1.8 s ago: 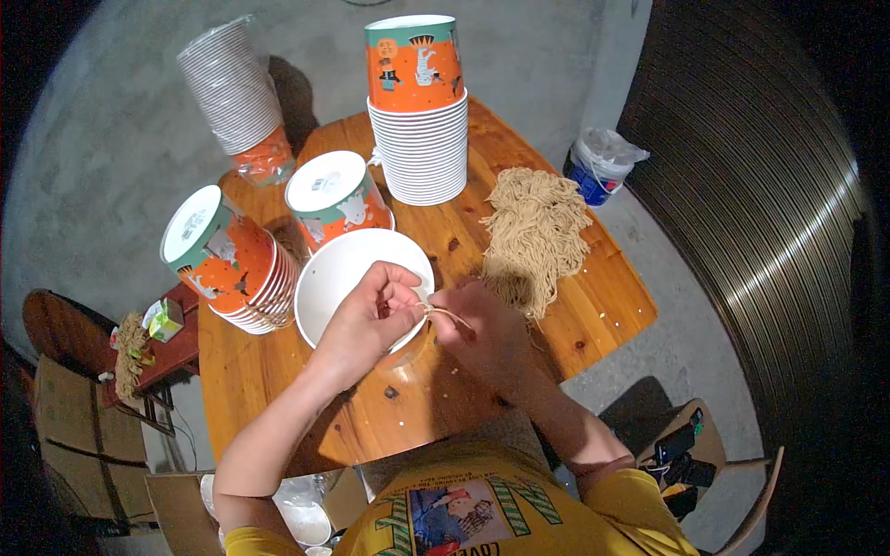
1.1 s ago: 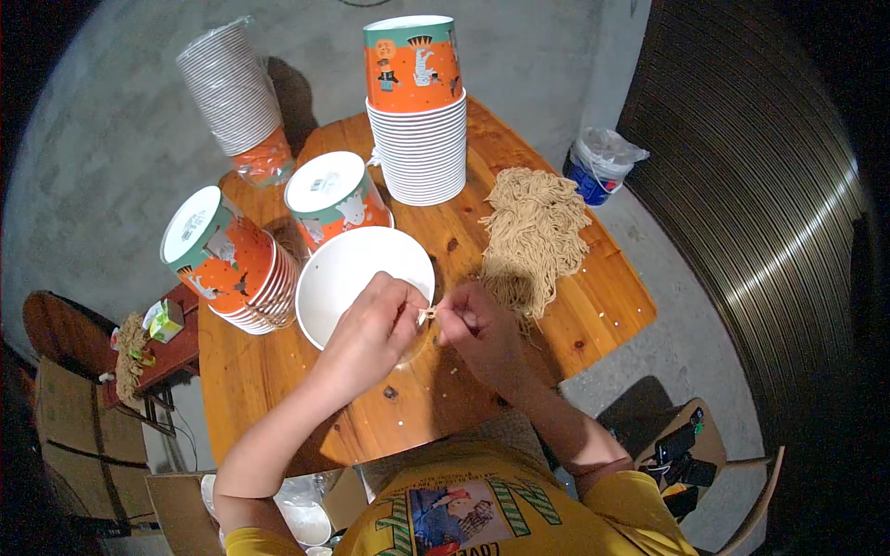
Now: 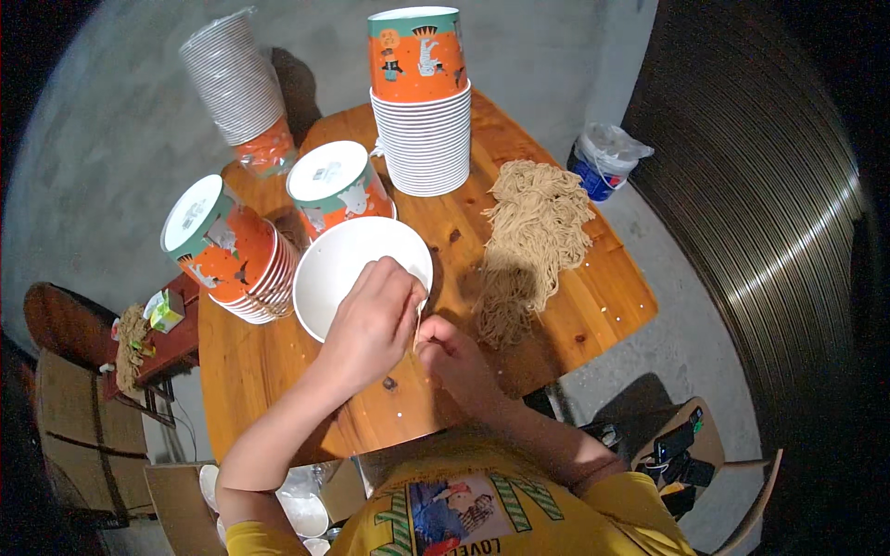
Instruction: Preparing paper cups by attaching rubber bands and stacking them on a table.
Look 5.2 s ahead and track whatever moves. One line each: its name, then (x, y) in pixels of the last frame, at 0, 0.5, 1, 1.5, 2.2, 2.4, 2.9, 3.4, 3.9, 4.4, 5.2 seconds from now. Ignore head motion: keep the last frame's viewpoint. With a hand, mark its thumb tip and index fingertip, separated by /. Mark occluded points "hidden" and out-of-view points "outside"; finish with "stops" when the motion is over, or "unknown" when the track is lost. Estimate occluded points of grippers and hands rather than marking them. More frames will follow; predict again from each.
orange Halloween paper cup: (363, 279) (362, 280) (367, 279) (371, 282) (367, 271) (375, 262) (371, 261) (370, 274) (344, 308) stops
tan twine string: (419, 322) (420, 326) (416, 334) (423, 350) (406, 372) (397, 371) (383, 375) (403, 334) (425, 288) (424, 312) (427, 320)
left hand: (411, 300)/(408, 296) (407, 302)/(403, 297) (403, 309)/(396, 299) (422, 362)/(433, 368) (393, 328)/(407, 327) (383, 321)/(396, 320) (450, 365)/(447, 331) (333, 298)/(324, 309) (358, 366)/(345, 344) (412, 386)/(411, 376) (390, 374)/(389, 359)
right hand: (420, 348)/(422, 355) (427, 346)/(428, 342) (420, 349)/(421, 352) (429, 393)/(423, 394) (421, 415)/(421, 408) (414, 421)/(417, 415) (409, 498)/(385, 475) (533, 309)/(509, 353) (452, 291)/(444, 309) (455, 327)/(449, 322) (421, 364)/(428, 363)

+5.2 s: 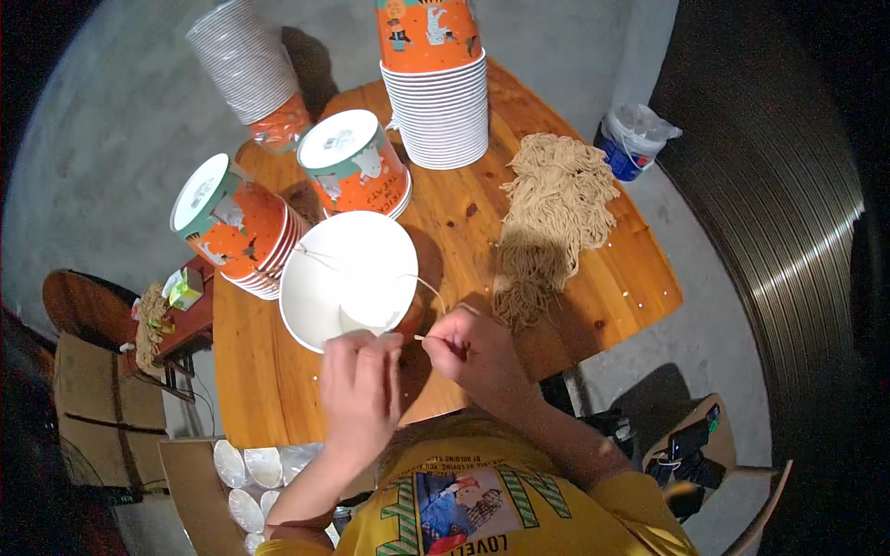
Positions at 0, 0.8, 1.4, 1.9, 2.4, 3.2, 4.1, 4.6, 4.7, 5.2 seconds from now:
orange Halloween paper cup: (350, 284) (351, 281) (352, 281) (352, 281) (358, 282) (363, 282) (365, 277) stops
tan twine string: (437, 297) (435, 286) (422, 282) (398, 283) (405, 273) (424, 265) (434, 278) (429, 287) stops
left hand: (394, 354)/(393, 338) (382, 344)/(378, 320) (395, 316)/(390, 320) (386, 288)/(384, 290) (405, 302)/(410, 289) (425, 294)/(431, 302) (425, 289)/(433, 295) (422, 294)/(430, 281) (422, 295)/(429, 280) (417, 291)/(426, 260)
right hand: (428, 344)/(436, 343) (414, 326)/(424, 323) (410, 326)/(418, 324) (411, 303)/(417, 300) (419, 296)/(420, 290) (440, 263)/(438, 253) (443, 305)/(450, 295) (435, 312)/(432, 304) (435, 309)/(433, 299) (430, 290)/(444, 290)

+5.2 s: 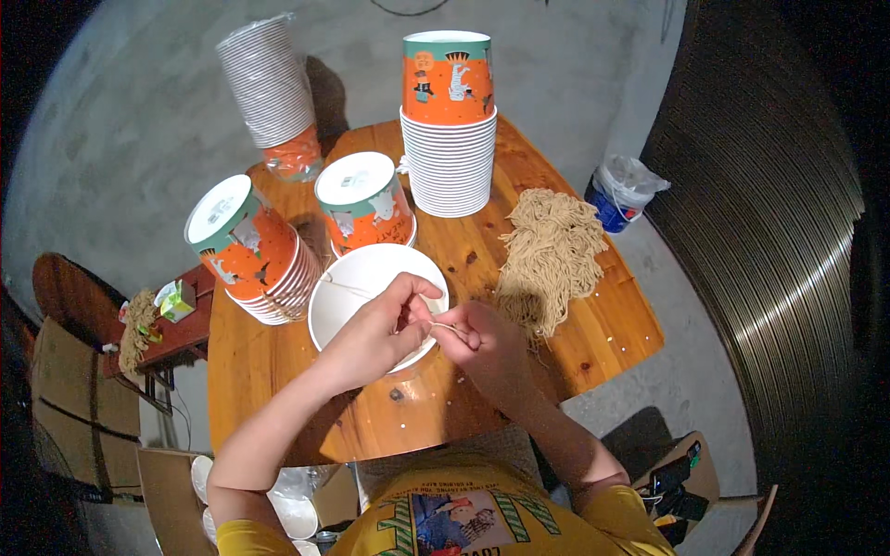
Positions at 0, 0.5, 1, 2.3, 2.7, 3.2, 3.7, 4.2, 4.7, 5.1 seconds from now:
orange Halloween paper cup: (378, 310) (379, 310) (379, 309) (378, 309) (380, 309) (382, 307) (382, 305) (381, 306) (384, 305) (405, 292)
tan twine string: (437, 324) (435, 321) (436, 333) (435, 327) (441, 323) (439, 323) (439, 336) (433, 341) (436, 344) (427, 353)
left hand: (424, 328)/(434, 301) (425, 328)/(429, 310) (424, 335)/(421, 332) (427, 331)/(426, 316) (432, 330)/(432, 305) (433, 331)/(435, 303) (434, 332)/(432, 323) (430, 331)/(425, 326) (400, 385)/(398, 373) (428, 371)/(439, 375)
right hand: (436, 329)/(449, 329) (439, 331)/(449, 331) (439, 346)/(443, 340) (442, 336)/(449, 337) (449, 327)/(454, 333) (454, 336)/(451, 326) (449, 346)/(450, 352) (439, 362)/(442, 362) (442, 393)/(448, 383) (440, 412)/(440, 406)

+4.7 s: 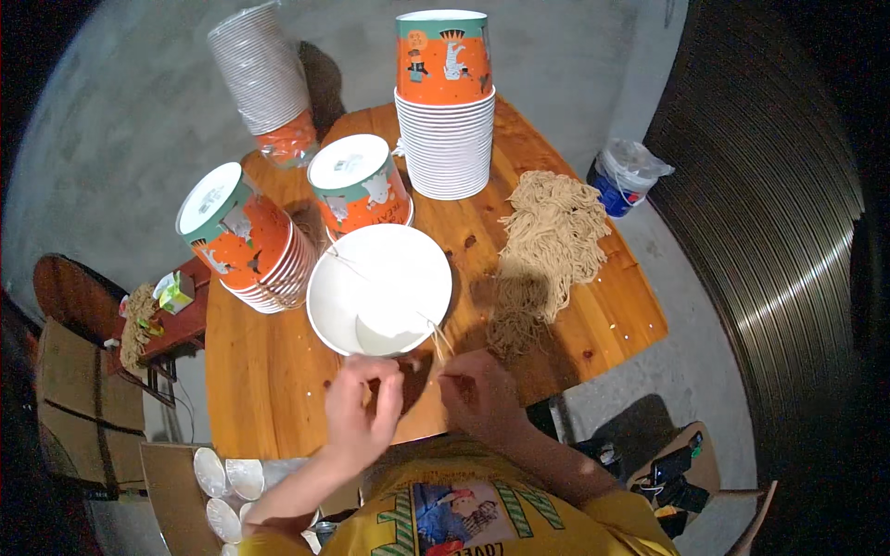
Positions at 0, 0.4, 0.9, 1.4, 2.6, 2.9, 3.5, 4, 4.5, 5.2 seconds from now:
orange Halloween paper cup: (380, 291) (402, 277) (411, 272) (412, 271) (404, 266) (229, 227) (194, 181) (215, 191) (228, 211) (232, 222)
tan twine string: (434, 331) (425, 339) (431, 337) (429, 335) hidden hidden (239, 189) (245, 224) (262, 237) (290, 263)
left hand: (396, 373)/(394, 361) (426, 359)/(437, 362) (419, 348)/(430, 350) (421, 353)/(427, 353) (348, 337)/(333, 270) (248, 355)/(121, 254) (188, 198)/(128, 158) (214, 193)/(152, 162) (209, 223)/(179, 203) (217, 249)/(176, 237)
right hand: (440, 381)/(446, 371) (438, 401)/(438, 395) (445, 407)/(435, 396) (442, 409)/(430, 400) (502, 256)/(499, 246) (345, 160)/(366, 175) (259, 155)/(255, 153) (266, 175)/(265, 167) (267, 198)/(272, 181) (290, 205)/(293, 188)

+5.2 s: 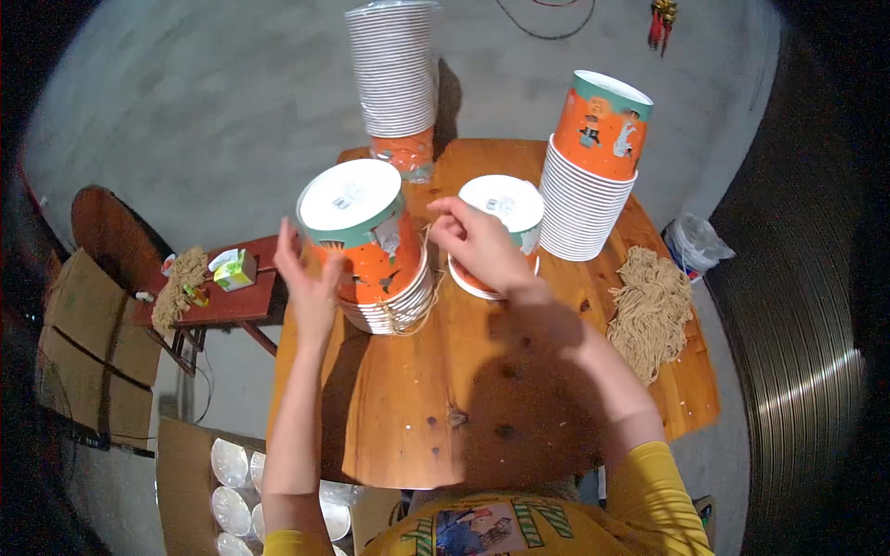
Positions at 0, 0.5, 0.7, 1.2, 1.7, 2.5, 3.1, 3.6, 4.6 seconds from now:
orange Halloween paper cup: (498, 234) (495, 234) (497, 232) (524, 215) (613, 266) (556, 364) (544, 347) (552, 354) (552, 354)
left hand: (339, 255)/(286, 225) (458, 296)/(456, 291) (461, 284)/(465, 284) (459, 275)/(467, 275) (450, 278)/(455, 278) (524, 408)/(530, 384) (518, 416)/(547, 392) (580, 436)/(601, 406) (560, 426)/(562, 413)
right hand: (439, 233)/(440, 213) (512, 234)/(516, 221) (528, 232)/(529, 215) (561, 221)/(558, 203) (663, 309)/(669, 305) (606, 393)/(601, 383) (618, 382)/(618, 375) (609, 424)/(616, 415) (584, 423)/(588, 417)

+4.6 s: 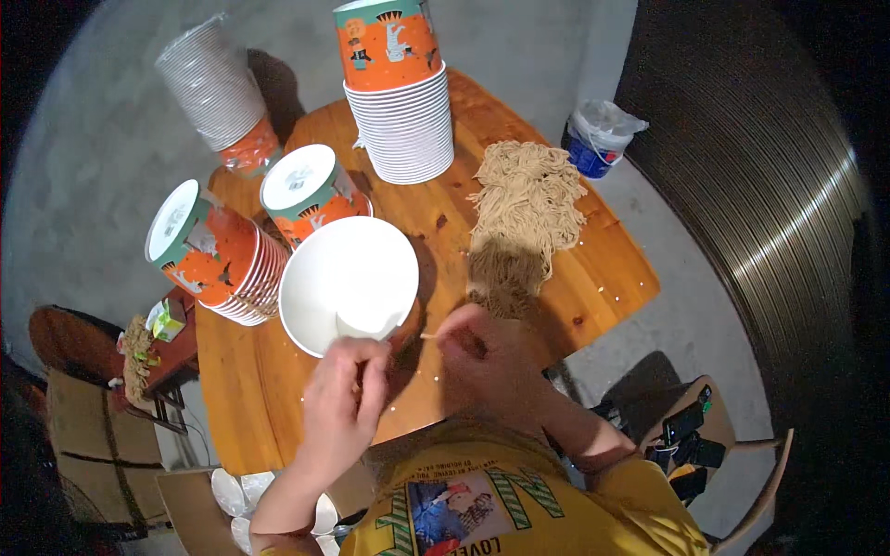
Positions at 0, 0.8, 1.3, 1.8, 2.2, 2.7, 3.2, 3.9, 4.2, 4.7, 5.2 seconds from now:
orange Halloween paper cup: (350, 289) (348, 293) (351, 294) (349, 295) (347, 294) (357, 292) (352, 298) (370, 297) (372, 294) stops
tan twine string: (430, 336) (415, 325) (416, 324) (402, 326) (405, 321) (409, 289) (409, 298) (422, 292) (432, 291) (445, 272) (444, 310)
left hand: (387, 362)/(380, 348) (382, 346)/(394, 303) (385, 345)/(394, 304) (388, 339)/(393, 301) (393, 319)/(396, 318) (386, 277)/(387, 285) (410, 305)/(414, 292) (429, 306)/(436, 299) (439, 293)/(445, 292) (443, 290)/(444, 295) (446, 288)/(452, 288)
right hand: (438, 350)/(442, 343) (420, 333)/(428, 326) (422, 333)/(429, 327) (417, 326)/(425, 321) (414, 325)/(421, 320) (421, 306)/(422, 290) (417, 294)/(406, 292) (395, 261)/(386, 262) (412, 258)/(403, 260) (455, 261)/(458, 252) (444, 320)/(446, 308)

